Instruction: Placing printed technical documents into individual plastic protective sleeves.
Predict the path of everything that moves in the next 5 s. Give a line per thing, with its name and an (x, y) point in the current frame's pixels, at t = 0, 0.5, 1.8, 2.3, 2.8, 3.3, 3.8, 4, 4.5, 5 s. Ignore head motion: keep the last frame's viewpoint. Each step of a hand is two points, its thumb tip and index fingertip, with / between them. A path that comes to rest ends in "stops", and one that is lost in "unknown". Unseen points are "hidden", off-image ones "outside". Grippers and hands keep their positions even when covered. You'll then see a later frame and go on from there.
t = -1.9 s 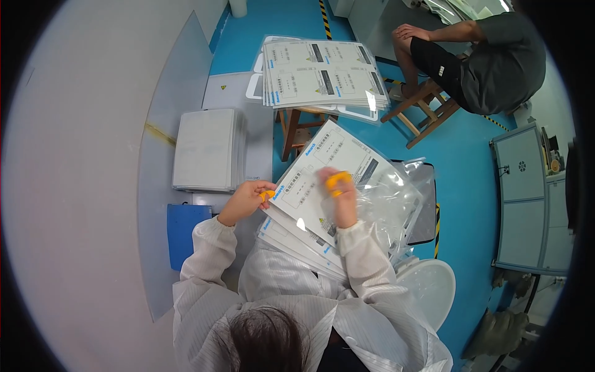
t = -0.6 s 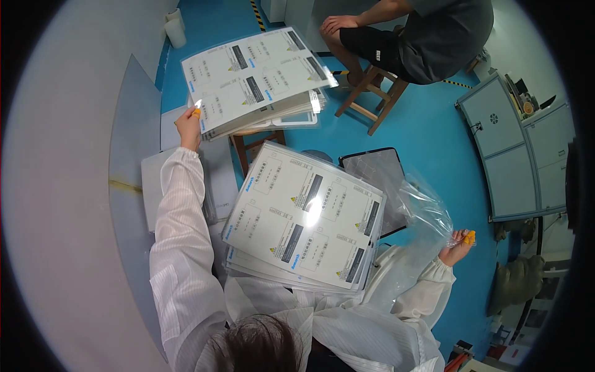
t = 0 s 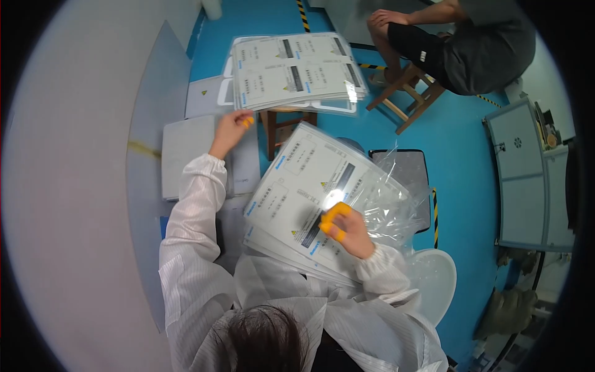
printed label sheet: (325, 200) (319, 186) (334, 189) (334, 188) (334, 188) (331, 184) (328, 182) (320, 181) (330, 197) (323, 187)
bunch of clear plastic film: (383, 205) (374, 190) (359, 191) (364, 191) (363, 191) (385, 193) (386, 191) (382, 189) (413, 204) (447, 263)
left hand: (249, 121)/(252, 115) (251, 192)/(254, 183) (258, 202)/(264, 193) (264, 199)/(267, 191) (263, 198)/(267, 190) (260, 204)/(265, 193) (267, 185)/(276, 179) (287, 166)/(293, 160) (270, 170)/(275, 162) (257, 166)/(263, 160)
right hand: (323, 229)/(327, 221) (304, 179)/(306, 178) (268, 225)/(273, 214) (264, 230)/(273, 215) (270, 223)/(272, 214) (338, 174)/(336, 173) (358, 170)/(354, 170) (345, 169)/(341, 170) (416, 184)/(410, 186) (453, 289)/(459, 287)

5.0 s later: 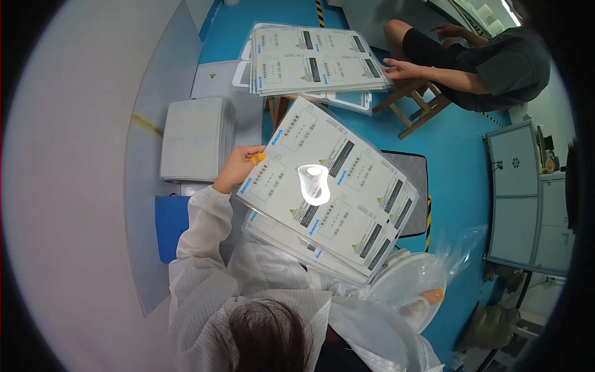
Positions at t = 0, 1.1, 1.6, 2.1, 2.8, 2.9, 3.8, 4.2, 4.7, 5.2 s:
printed label sheet: (325, 184) (336, 186) (337, 187) (352, 193) (375, 183) (369, 153) (318, 68) (316, 68) (320, 71) (309, 77)
bunch of clear plastic film: (437, 272) (403, 286) (401, 296) (401, 296) (401, 296) (401, 296) (401, 296) (401, 296) (401, 296) hidden
left hand: (264, 156)/(271, 150) (275, 156)/(281, 150) (268, 160)/(275, 151) (255, 169)/(260, 162) (256, 158)/(258, 152) (250, 140)/(252, 133) (244, 69)/(242, 64) (230, 77)/(226, 70) (235, 98)/(234, 90) (222, 165)/(220, 157)
right hand: (441, 297)/(447, 296) (390, 270)/(390, 265) (429, 269)/(422, 274) (425, 281)/(388, 237) (437, 228)/(411, 156) (429, 213)/(398, 143) (294, 142)/(261, 117) (290, 122)/(261, 100) (284, 114)/(259, 92) (251, 211)/(236, 199)

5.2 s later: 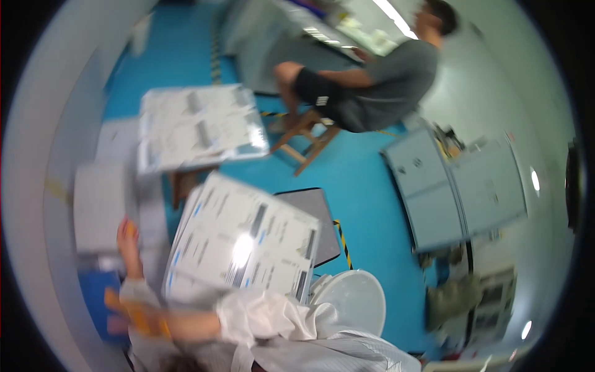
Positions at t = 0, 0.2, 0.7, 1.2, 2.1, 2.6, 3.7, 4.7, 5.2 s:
printed label sheet: (246, 242) (246, 242) (246, 238) (249, 237) (249, 236) (243, 235) (206, 120) (197, 123) (197, 123)
printed label sheet: hidden hidden hidden hidden hidden hidden (249, 240) (237, 238) (241, 236)
bunch of clear plastic film: hidden hidden hidden hidden hidden (238, 228) (372, 249) (275, 248) (272, 251)
left hand: (130, 222)/(128, 214) (145, 222)/(144, 212) (172, 263)/(174, 255) (179, 260)/(179, 246) (180, 265)/(181, 245) (197, 234)/(201, 218) (156, 127)/(154, 123) (167, 257)/(171, 247) (171, 253)/(172, 241)
right hand: (157, 262)/(143, 253) (171, 269)/(161, 253) (241, 232)/(234, 225) (196, 272)/(193, 255) (208, 252)/(207, 248) (252, 226)/(247, 223) (426, 277)/(423, 268) (193, 250)/(193, 248) (185, 267)/(190, 252)

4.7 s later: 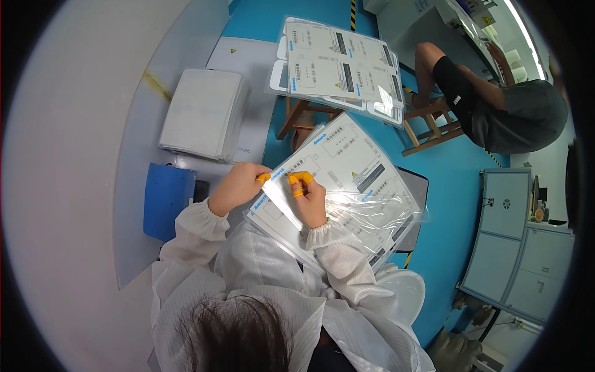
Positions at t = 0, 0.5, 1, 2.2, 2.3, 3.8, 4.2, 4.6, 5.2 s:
printed label sheet: (339, 188) (345, 188) (346, 190) (345, 185) (344, 185) (331, 65) stops
printed label sheet: hidden hidden hidden hidden hidden (339, 198) (339, 198) (334, 187) (333, 187)
bunch of clear plastic film: (372, 214) (367, 215) (369, 215) (375, 206) (376, 206) (396, 266) (360, 233) (374, 235) (376, 231)
left hand: (262, 180)/(269, 172) (268, 177)/(274, 166) (271, 174)/(277, 165) (269, 175)/(279, 166) (272, 174)/(281, 165) (278, 62)/(277, 56) (280, 91)/(281, 82) (263, 185)/(269, 179) (264, 186)/(272, 171)
right hand: (292, 182)/(292, 180) (275, 195)/(286, 183) (281, 192)/(287, 188) (358, 175)/(354, 171) (360, 177)/(356, 172) (452, 292)/(450, 291) (369, 228)/(358, 214) (306, 195)/(306, 188) (307, 192)/(305, 187)

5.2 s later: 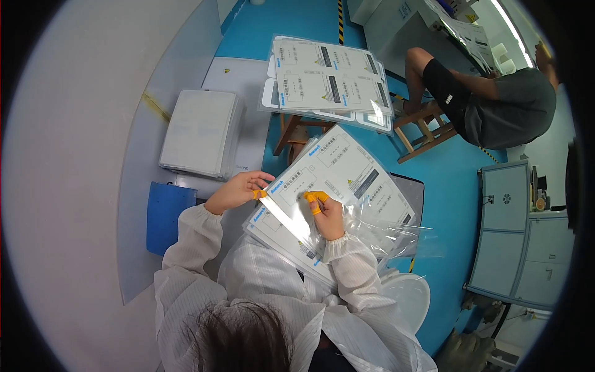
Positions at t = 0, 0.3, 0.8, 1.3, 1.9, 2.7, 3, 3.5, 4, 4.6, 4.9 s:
printed label sheet: (337, 193) (340, 192) (341, 191) (345, 192) (345, 189) (318, 121) (318, 74) stops
printed label sheet: hidden hidden hidden hidden hidden (339, 211) (339, 211) (339, 211) (339, 211) (336, 197) (339, 195)
bunch of clear plastic film: (383, 234) (376, 231) (374, 227) (375, 225) (370, 211) (421, 247) (413, 247) (414, 253) (366, 212) (354, 211) (355, 211)
left hand: (267, 198)/(274, 182) (273, 185)/(277, 183) (274, 185)/(279, 183) (277, 187)/(282, 185) (271, 198)/(279, 187) (229, 109)/(234, 102) (241, 87)/(243, 82) (258, 80)/(256, 79) (261, 163)/(259, 162) (258, 199)/(266, 188) (261, 204)/(272, 191)
right hand: (311, 201)/(308, 196) (286, 206)/(293, 199) (288, 201)/(294, 195) (289, 204)/(292, 199) (368, 184)/(365, 183) (448, 260)/(445, 261) (443, 280)/(439, 280) (462, 281)/(459, 276) (364, 228)/(358, 219) (271, 215)/(279, 204) (276, 210)/(288, 199)

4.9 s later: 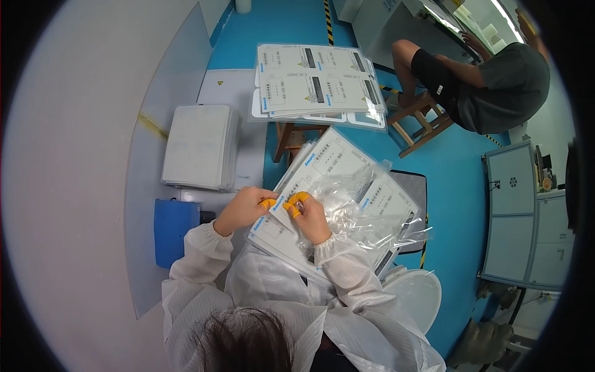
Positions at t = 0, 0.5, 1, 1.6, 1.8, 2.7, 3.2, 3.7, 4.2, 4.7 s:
printed label sheet: (341, 195) (341, 197) (348, 198) (346, 194) (339, 198) (310, 67) (316, 78) stops
printed label sheet: hidden hidden hidden hidden hidden (350, 201) (350, 201) (350, 201) (343, 188) (346, 192)
bunch of clear plastic film: (358, 209) (358, 211) (363, 212) (377, 202) (370, 199) (426, 246) (432, 249) (379, 200) (361, 198) (355, 197)
left hand: (267, 210)/(276, 197) (268, 210)/(277, 201) (276, 202)/(282, 193) (271, 211)/(281, 202) (286, 197)/(297, 187) (243, 81)/(245, 77) (257, 79)/(258, 76) (269, 178)/(274, 171) (268, 194)/(274, 185) (273, 202)/(281, 190)
right hand: (282, 215)/(292, 203) (283, 220)/(287, 214) (299, 213)/(296, 209) (380, 193)/(375, 189) (357, 197)/(352, 196) (456, 272)/(455, 267) (471, 263)/(468, 253) (320, 217)/(317, 210) (284, 212)/(290, 202) (284, 211)/(288, 201)

